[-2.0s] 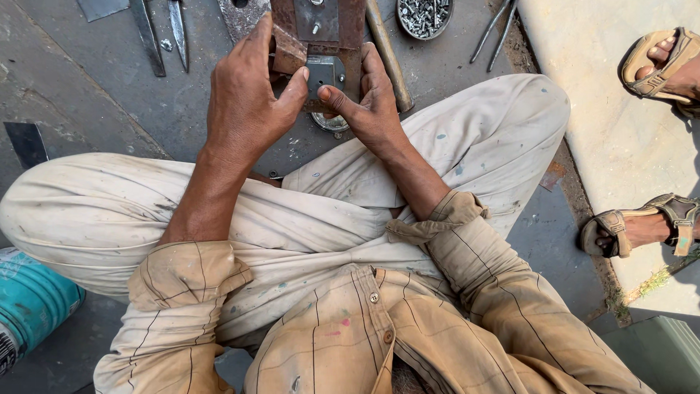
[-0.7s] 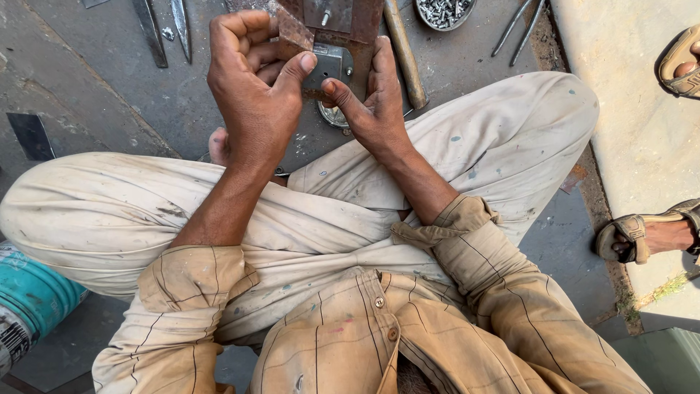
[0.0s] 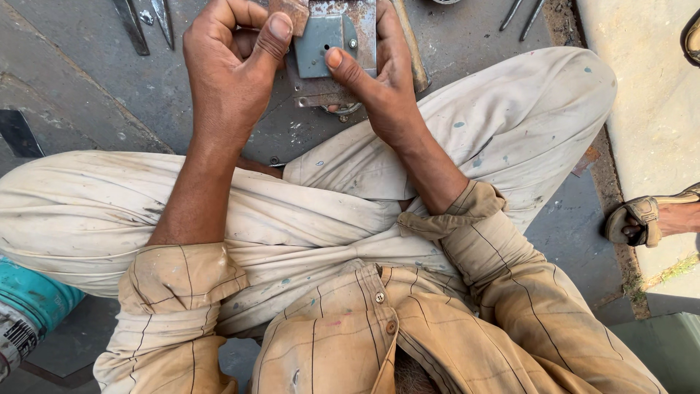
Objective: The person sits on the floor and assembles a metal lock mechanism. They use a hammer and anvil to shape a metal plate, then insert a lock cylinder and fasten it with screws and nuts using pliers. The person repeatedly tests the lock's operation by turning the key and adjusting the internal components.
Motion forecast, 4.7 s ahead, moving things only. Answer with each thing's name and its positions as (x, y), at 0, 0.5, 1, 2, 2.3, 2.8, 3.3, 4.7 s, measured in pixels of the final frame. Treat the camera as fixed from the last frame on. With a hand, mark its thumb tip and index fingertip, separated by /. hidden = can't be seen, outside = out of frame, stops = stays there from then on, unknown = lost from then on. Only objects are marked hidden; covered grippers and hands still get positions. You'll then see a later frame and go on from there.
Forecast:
rusty metal lock assembly: (331, 24) (316, 24) (336, 29) (368, 11) outside (338, 2) (333, 8) (309, 44)
left hand: (287, 20)/(273, 30) outside/(268, 6) (290, 22)/(288, 21) (326, 36)/(296, 18) (330, 37)/(294, 22) (311, 36)/(296, 36) (297, 38)/(280, 35) (257, 24)/(254, 31)
right hand: (332, 56)/(347, 1) (320, 69)/(339, 2) (307, 87)/(328, 29) (325, 73)/(328, 47) (336, 71)/(337, 33) (320, 75)/(318, 37) (320, 79)/(319, 42) (307, 110)/(308, 86)

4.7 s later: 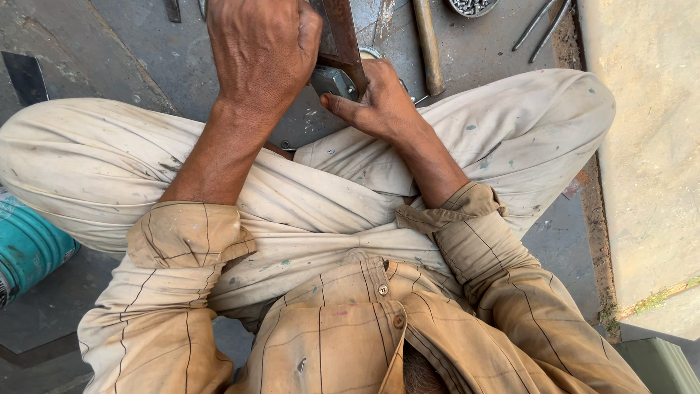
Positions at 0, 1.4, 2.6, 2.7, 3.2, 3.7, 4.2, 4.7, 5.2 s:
rusty metal lock assembly: (337, 38) (315, 34) (317, 24) (318, 25) (328, 28) (358, 17) (365, 50) (352, 57) (338, 22)
left hand: (293, 11)/(288, 17) (279, 16)/(273, 12) (313, 57)/(303, 55) (314, 55)/(302, 57) (287, 52)/(277, 52) (348, 74)/(305, 57) (338, 92)/(302, 61) (336, 120)/(306, 40) (312, 59)/outside
right hand: (326, 101)/(328, 79) (321, 120)/(318, 91) (317, 107)/(321, 84) (316, 108)/(323, 86) (320, 100)/(322, 75) (330, 84)/(330, 60) (338, 111)/(337, 83) (336, 124)/(336, 77) (317, 99)/(321, 33)

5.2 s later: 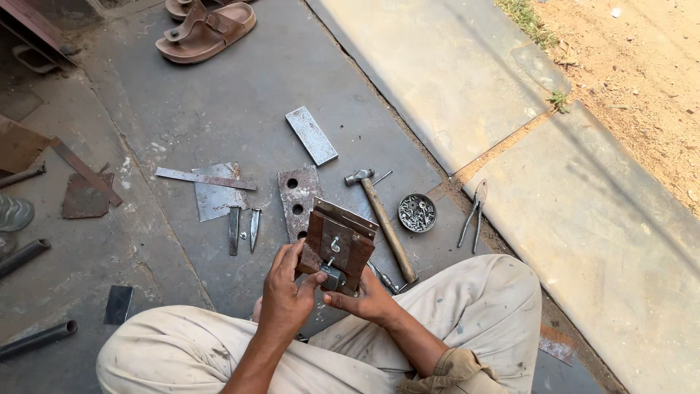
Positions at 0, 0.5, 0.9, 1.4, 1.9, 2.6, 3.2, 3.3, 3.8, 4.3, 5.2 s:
rusty metal lock assembly: (337, 250) (353, 253) (345, 248) (351, 254) (353, 264) (393, 292) (395, 292) (395, 292) (395, 293) (372, 259) (333, 274)
left hand: (322, 272)/(307, 237) (332, 276)/(322, 255) (326, 274)/(321, 271) (332, 283)/(317, 285) (328, 284)/(313, 286) (340, 281)/(336, 276) (334, 279)/(335, 278) (334, 279)/(336, 278) (334, 279)/(336, 277) (340, 284)/(327, 261) (334, 279)/(320, 266)
right hand: (326, 299)/(327, 257) (328, 294)/(330, 266) (335, 289)/(336, 272) (345, 294)/(345, 275) (341, 299)/(344, 268) (332, 309)/(338, 285) (332, 310)/(335, 309) (332, 311)/(336, 310) (332, 318)/(336, 307) (347, 310)/(349, 278) (338, 274)/(342, 270)

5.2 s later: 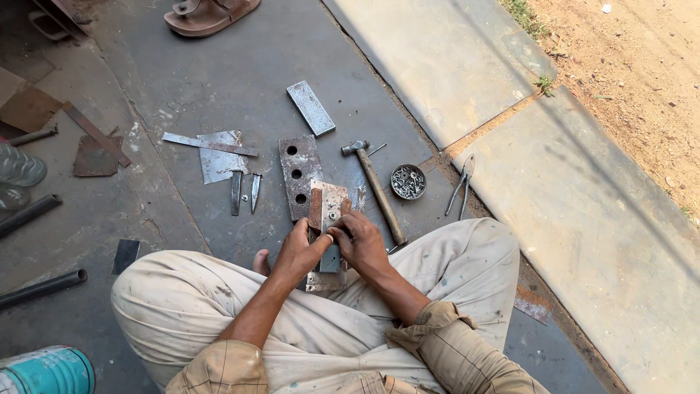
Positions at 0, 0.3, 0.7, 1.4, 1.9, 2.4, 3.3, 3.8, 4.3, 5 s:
rusty metal lock assembly: (327, 232) (323, 240) (339, 241) (338, 242) (323, 212) (334, 203) (332, 201) (337, 223) (357, 264) (369, 276)
left hand: (328, 237)/(316, 227) (322, 238)/(309, 228) (337, 250)/(326, 237) (338, 252)/(327, 240) (319, 224)/(317, 212) (332, 229)/(315, 219) (326, 233)/(307, 207) (308, 235)/(315, 222) (329, 263)/(350, 243) (350, 300)/(361, 257)
right hand: (332, 231)/(336, 227) (335, 237)/(330, 231) (343, 219)/(350, 216) (343, 219)/(349, 217) (348, 227)/(354, 215) (347, 226)/(347, 222) (351, 228)/(354, 216) (349, 245)/(383, 191) (369, 291)/(394, 230) (382, 301)/(412, 249)

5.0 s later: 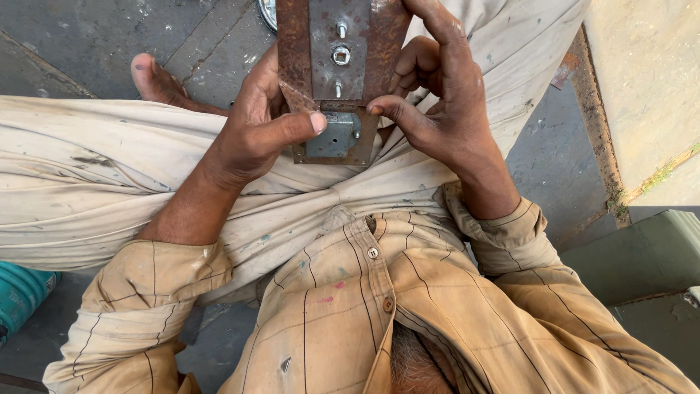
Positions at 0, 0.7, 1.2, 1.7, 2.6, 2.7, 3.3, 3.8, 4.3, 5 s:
rusty metal lock assembly: (339, 74) (350, 81) hidden hidden (324, 41) (323, 43) (358, 88) (369, 99) (353, 90) (344, 92)
left hand: (315, 124)/(319, 36) (330, 141)/(328, 55) unknown
right hand: (364, 110)/(418, 11) (385, 115)/(430, 20) unknown

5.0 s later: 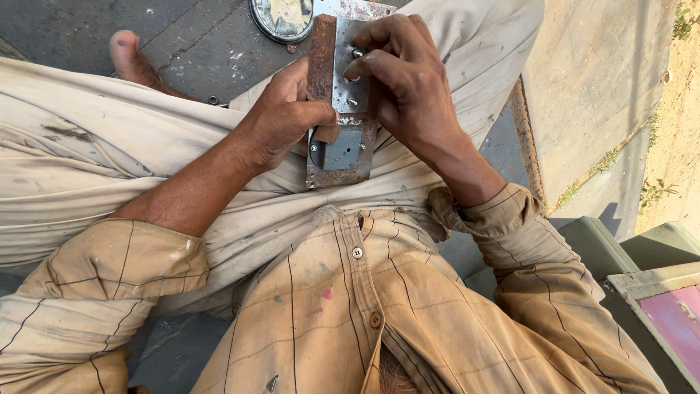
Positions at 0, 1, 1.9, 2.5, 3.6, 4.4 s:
left hand: (333, 113)/(344, 76) (322, 108)/(342, 69) (312, 72)/(336, 63) (314, 65)/(338, 71) (320, 101)/(336, 74) (318, 89)/(339, 64)
right hand: (373, 79)/(360, 67) (350, 103)/(353, 87) (359, 114)/(348, 110) (360, 112)/(339, 104) (342, 109)/(345, 83) (346, 97)/(346, 71)

